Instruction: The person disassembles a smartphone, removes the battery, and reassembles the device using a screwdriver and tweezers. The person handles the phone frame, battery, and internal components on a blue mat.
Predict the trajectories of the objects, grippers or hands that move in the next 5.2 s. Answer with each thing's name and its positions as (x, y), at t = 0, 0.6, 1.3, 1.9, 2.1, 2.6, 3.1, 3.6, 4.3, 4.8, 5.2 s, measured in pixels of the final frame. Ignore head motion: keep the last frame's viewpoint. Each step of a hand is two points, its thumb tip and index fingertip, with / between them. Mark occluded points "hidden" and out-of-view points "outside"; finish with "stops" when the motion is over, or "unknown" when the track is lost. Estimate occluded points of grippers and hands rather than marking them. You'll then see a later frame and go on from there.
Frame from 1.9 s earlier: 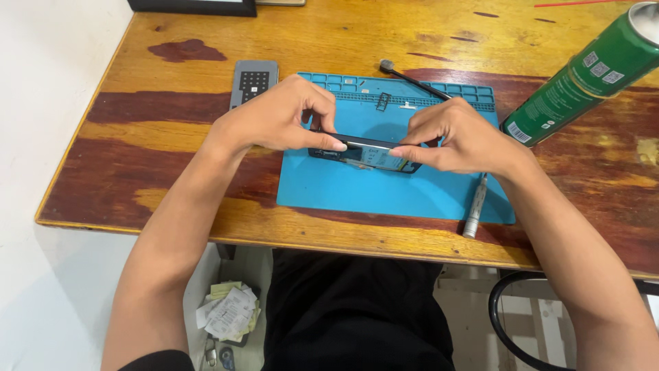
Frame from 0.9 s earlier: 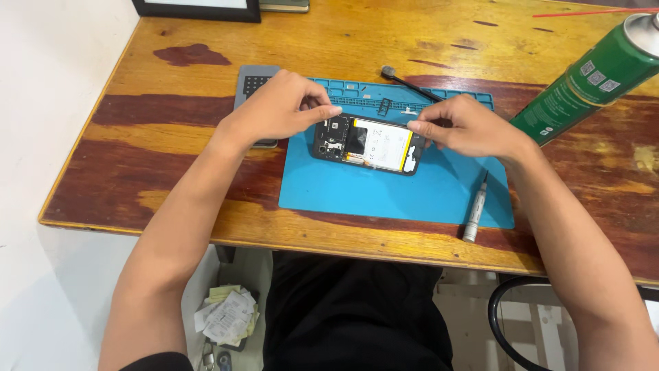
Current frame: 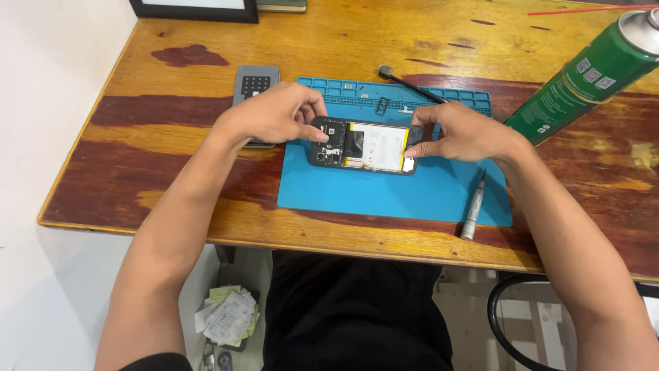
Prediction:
opened black smartphone with exposed battery: (366, 145) (362, 157) (363, 158) (365, 162) (367, 162) (363, 171) stops
silver precision screwdriver: (474, 209) (474, 209) (474, 209) (474, 209) (474, 209) (474, 209) (474, 209) (439, 175) (402, 105) (418, 96) (428, 92)
left hand: (325, 141)/(320, 127) (324, 180)/(328, 134) (329, 184)/(337, 137) (340, 188)/(345, 139) (351, 189)/(356, 134) (355, 118)/(350, 113) (354, 116)/(347, 110) (345, 111)/(345, 112) (368, 145)/(360, 137) (371, 128)/(368, 122) (384, 149)/(386, 143)
right hand: (408, 159)/(413, 142) (405, 190)/(403, 134) (401, 191)/(395, 140) (407, 119)/(402, 104) (388, 115)/(383, 93) (402, 125)/(398, 106) (485, 214)/(469, 199) (435, 187)/(428, 175) (397, 115)/(409, 73) (413, 103)/(435, 65) (422, 97)/(449, 58)

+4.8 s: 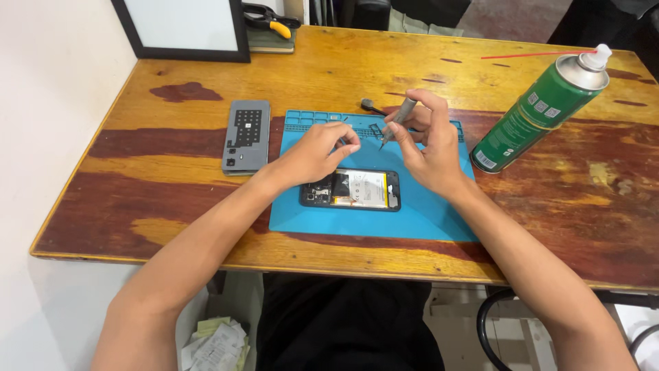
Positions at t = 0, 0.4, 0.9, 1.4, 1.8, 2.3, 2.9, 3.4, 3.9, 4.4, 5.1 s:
silver precision screwdriver: (398, 120) (407, 116) (410, 114) (408, 122) (407, 130) (411, 130) (405, 133) (410, 129) (399, 138) (396, 144) (398, 151)
left hand: (357, 149)/(354, 144) (369, 168)/(371, 162) (381, 188)/(382, 185) (368, 165)/(363, 157) (367, 163)/(363, 155) (367, 160)/(363, 154) (366, 157)/(366, 155) (377, 155)/(375, 157) (383, 175)/(388, 173) (385, 201)/(388, 186) (380, 201)/(388, 183)
right hand: (394, 126)/(411, 93) (401, 121)/(423, 87) (403, 117)/(425, 83) (401, 128)/(428, 93) (401, 136)/(429, 103) (402, 138)/(435, 108) (396, 140)/(427, 110) (402, 136)/(432, 107) (393, 141)/(406, 106) (391, 154)/(400, 121) (397, 150)/(409, 139)

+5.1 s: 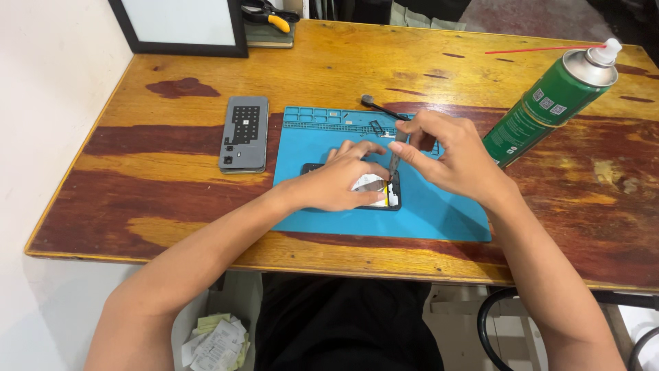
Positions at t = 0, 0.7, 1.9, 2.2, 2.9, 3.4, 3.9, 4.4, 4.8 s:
silver precision screwdriver: (396, 150) (392, 150) (396, 148) (397, 149) (394, 146) (394, 145) (398, 128) (413, 119) (432, 119)
left hand: (379, 201)/(387, 183) (380, 207)/(387, 177) (350, 201)/(360, 141) (348, 184)/(345, 130) (354, 146)/(360, 137) (355, 138)/(351, 138) (364, 132)/(364, 140) (369, 134)/(366, 150) (368, 133)/(370, 144)
right hand: (396, 150)/(408, 138) (393, 156)/(400, 137) (408, 152)/(408, 131) (406, 153)/(405, 131) (395, 155)/(399, 132) (387, 160)/(399, 133) (393, 133)/(409, 98) (406, 125)/(444, 98) (419, 117)/(430, 87)

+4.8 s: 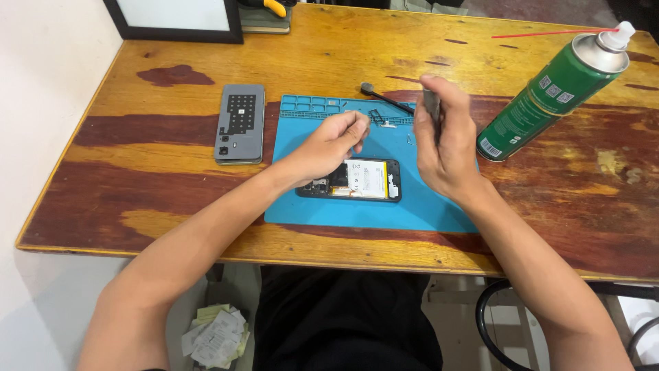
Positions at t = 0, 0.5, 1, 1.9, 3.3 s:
silver precision screwdriver: (431, 111) (399, 139) (400, 135) (399, 106) (411, 108)
left hand: (365, 125)/(367, 137) (369, 125)/(377, 138) (375, 127)/(379, 127) (368, 127)/(362, 124) (370, 140)/(366, 134)
right hand: (418, 109)/(430, 78) (378, 140)/(379, 128) (383, 134)/(386, 125) (397, 119)/(406, 75) (400, 119)/(439, 86)

